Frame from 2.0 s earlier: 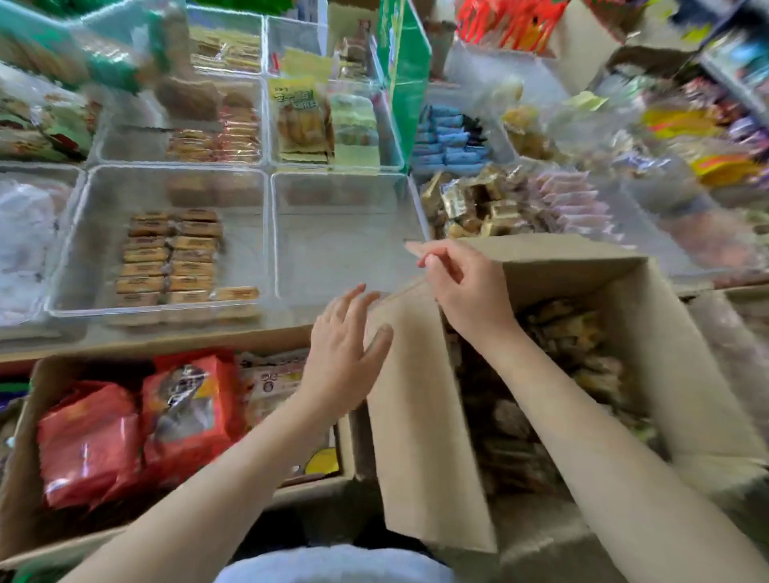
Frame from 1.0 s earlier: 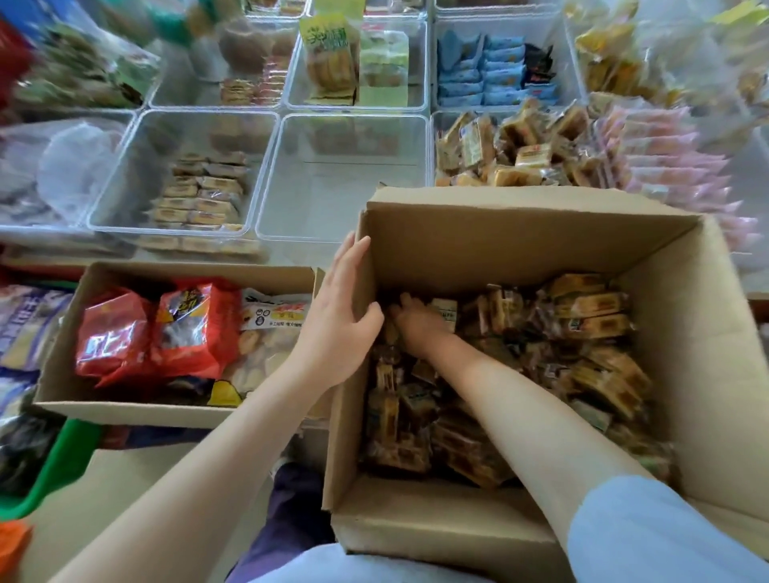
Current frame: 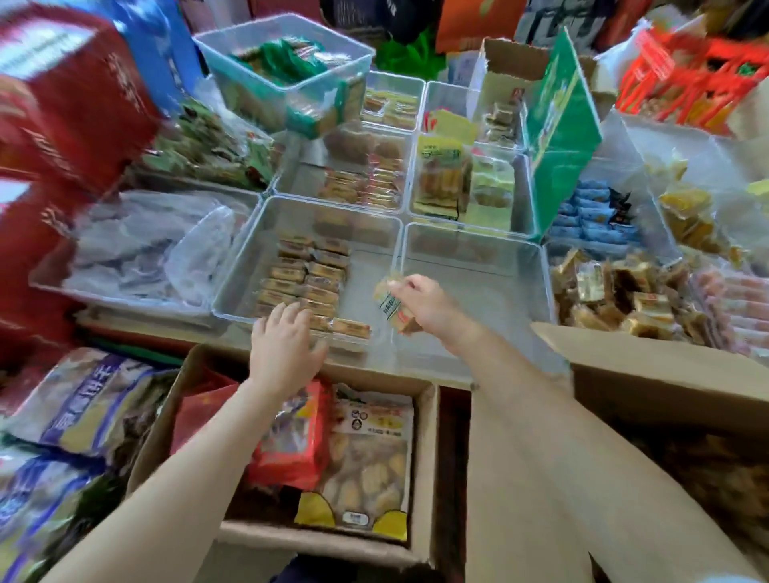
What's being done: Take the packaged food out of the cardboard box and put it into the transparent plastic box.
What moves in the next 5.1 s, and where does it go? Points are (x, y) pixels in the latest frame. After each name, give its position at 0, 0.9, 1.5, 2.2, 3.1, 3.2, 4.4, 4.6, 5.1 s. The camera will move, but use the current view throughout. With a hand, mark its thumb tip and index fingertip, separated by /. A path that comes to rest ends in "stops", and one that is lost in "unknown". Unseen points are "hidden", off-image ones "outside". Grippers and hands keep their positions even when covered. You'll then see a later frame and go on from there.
large open cardboard box: (649, 463) (649, 463) (649, 463) (678, 542) (658, 506) (658, 506) (658, 506) (658, 506) outside
wrapped biscuit packet: (396, 307) (343, 319) (353, 317) stops
wrapped biscuit packet: hidden hidden hidden hidden (471, 317) (412, 303) (355, 305) stops
left hand: (322, 340)/(308, 315) (312, 319)/(299, 305) (537, 408)/(514, 360) (591, 440)/(563, 370) (371, 337)/(374, 328) (333, 322)/(330, 315) (333, 331)/(328, 340) (460, 394)/(464, 379) (587, 495)/(587, 426)
right hand: (391, 282)/(392, 296) (327, 317)/(342, 304) (590, 330)/(571, 335) (544, 455)/(531, 426) (473, 276)/(457, 307) (413, 279)/(404, 293) (383, 281)/(377, 294) (521, 307)/(509, 324) (553, 467)/(545, 468)

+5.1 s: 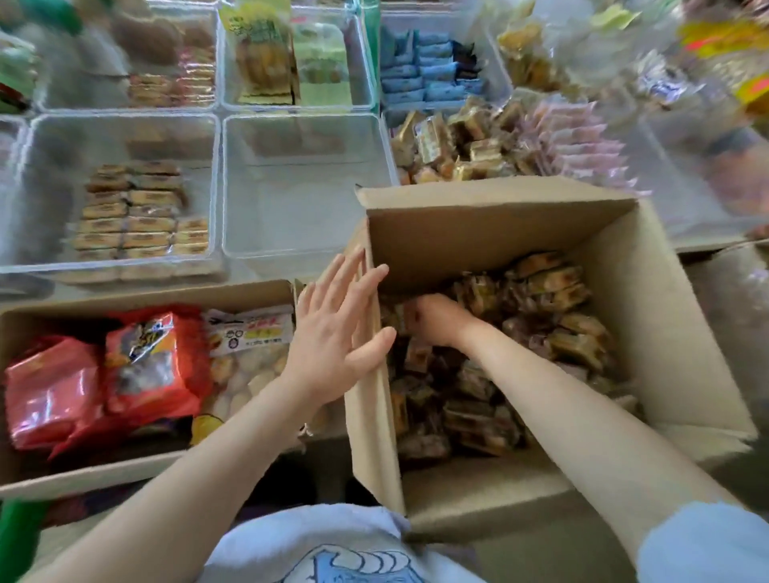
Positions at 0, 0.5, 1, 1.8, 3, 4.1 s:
large open cardboard box: (523, 355) (528, 340) (490, 335) (490, 335) (509, 343) (539, 360)
wrapped biscuit packet: hidden hidden (342, 234) (198, 222) (192, 212) (192, 212)
left hand: (387, 325)/(384, 265) (385, 323)/(377, 267) (252, 275)/(247, 255) (112, 251)/(106, 242) (404, 301)/(368, 239) (396, 291)/(373, 249)
right hand: (405, 322)/(402, 326) (390, 362)/(383, 328) (310, 172)/(327, 234) (196, 198)/(192, 197) (441, 265)/(444, 278) (434, 286)/(417, 285)

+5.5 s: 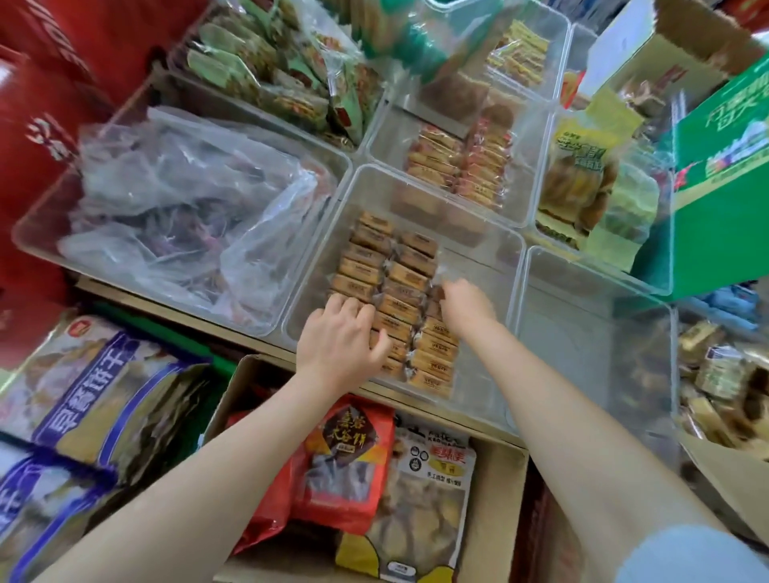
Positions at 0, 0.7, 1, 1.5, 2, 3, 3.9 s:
large open cardboard box: (727, 505) (727, 505) outside outside outside (749, 560) (749, 560)
wrapped biscuit packet: (437, 304) (453, 309) stops
wrapped biscuit packet: hidden hidden hidden hidden outside (488, 275) (445, 292)
left hand: (380, 331)/(362, 328) (468, 401)/(463, 380) outside outside outside (385, 321)/(373, 305) (384, 319)/(365, 321)
right hand: (451, 296)/(445, 290) (656, 437)/(627, 433) outside outside/(664, 564) outside (489, 274)/(493, 261) (435, 281)/(447, 278)

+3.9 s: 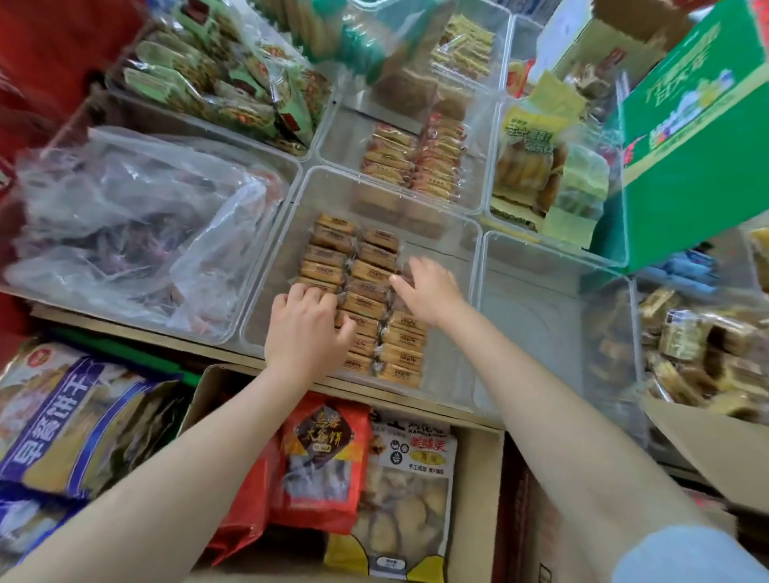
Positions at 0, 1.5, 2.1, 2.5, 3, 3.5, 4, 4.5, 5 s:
large open cardboard box: (703, 499) (703, 499) (703, 499) (703, 499) (703, 499) (703, 499) outside outside outside
wrapped biscuit packet: hidden outside (464, 283) (415, 258) (411, 263) (422, 265) stops
left hand: (344, 316)/(328, 320) (624, 536)/(584, 468) (367, 336)/(346, 322) (365, 335)/(346, 331) (365, 331)/(346, 338) (389, 357)/(371, 337) outside outside outside/(730, 571)
right hand: (395, 274)/(409, 270) outside (471, 290)/(477, 277) (440, 252)/(428, 250) (397, 277)/(416, 255) (566, 402)/(552, 421) outside outside/(592, 580) outside

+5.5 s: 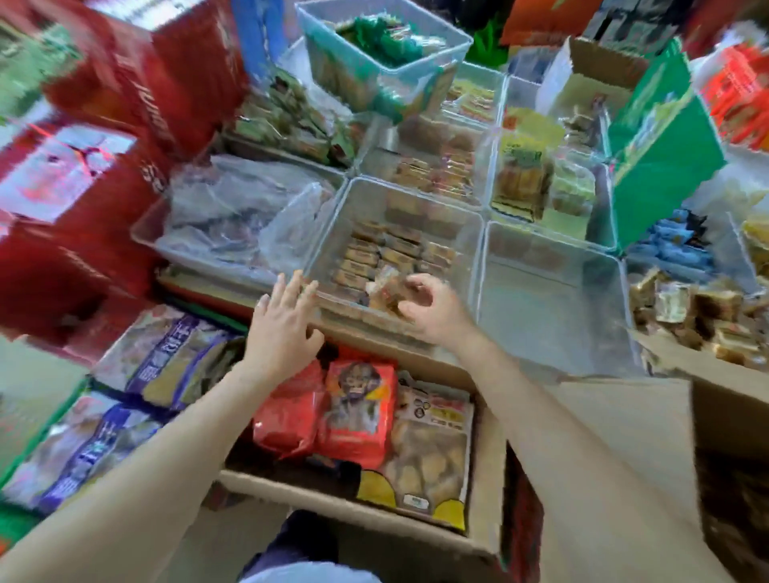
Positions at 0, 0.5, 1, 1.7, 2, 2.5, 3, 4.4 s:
large open cardboard box: (685, 481) (685, 481) (685, 481) outside outside (747, 547) stops
wrapped biscuit packet: (394, 292) (333, 290) (337, 290) stops
wrapped biscuit packet: hidden hidden hidden hidden hidden outside (476, 318) (345, 282)
left hand: (313, 337)/(309, 286) (297, 331)/(309, 279) (363, 309)/(362, 300) (724, 501)/(724, 437) (715, 498)/(723, 437) outside/(733, 428) (449, 301)/(461, 279) (554, 428)/(548, 387)
right hand: (401, 309)/(401, 287) (333, 285)/(338, 285) (416, 296)/(407, 304) (649, 520)/(644, 523) (595, 550)/(574, 516) outside/(766, 446) (489, 322)/(479, 307) (619, 354)/(593, 352)

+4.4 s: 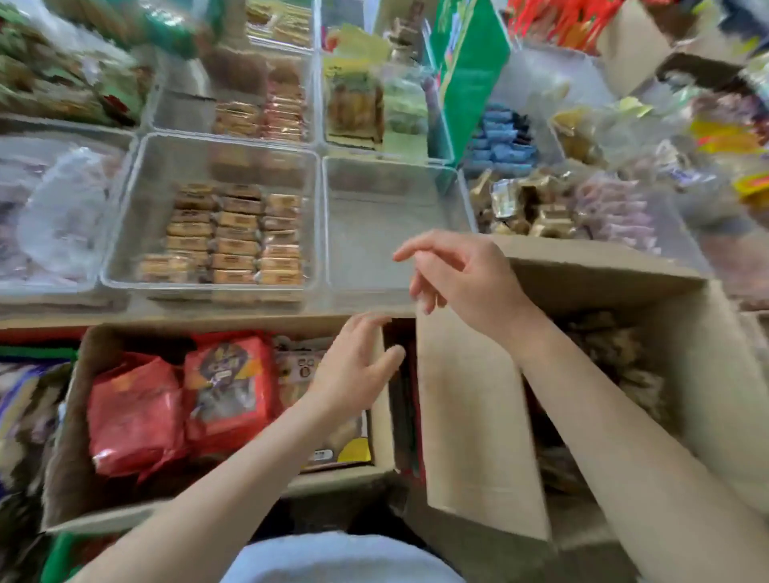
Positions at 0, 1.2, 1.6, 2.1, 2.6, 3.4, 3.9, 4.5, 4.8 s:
large open cardboard box: (595, 391) (569, 394) (563, 365) (563, 365) (563, 365) (563, 365) (538, 379) (535, 386) (565, 360)
wrapped biscuit packet: hidden (547, 334) (454, 292) (223, 247) (210, 274) (221, 281) stops
wrapped biscuit packet: hidden hidden hidden hidden hidden hidden hidden (599, 368) (519, 311)
left hand: (400, 344)/(391, 308) (561, 369)/(508, 311) (458, 289)/(435, 258) (150, 290)/(125, 251) (164, 325)/(135, 257) (502, 368)/(502, 344) (564, 388)/(559, 384) (574, 363)/(578, 348) (513, 327)/(503, 299)
right hand: (421, 256)/(398, 262) (561, 337)/(534, 340) (462, 296)/(444, 281) (239, 255)/(228, 238) (207, 276)/(215, 275) (513, 292)/(513, 317) (544, 483)/(530, 439) (607, 347)/(576, 335) (534, 319)/(519, 266)

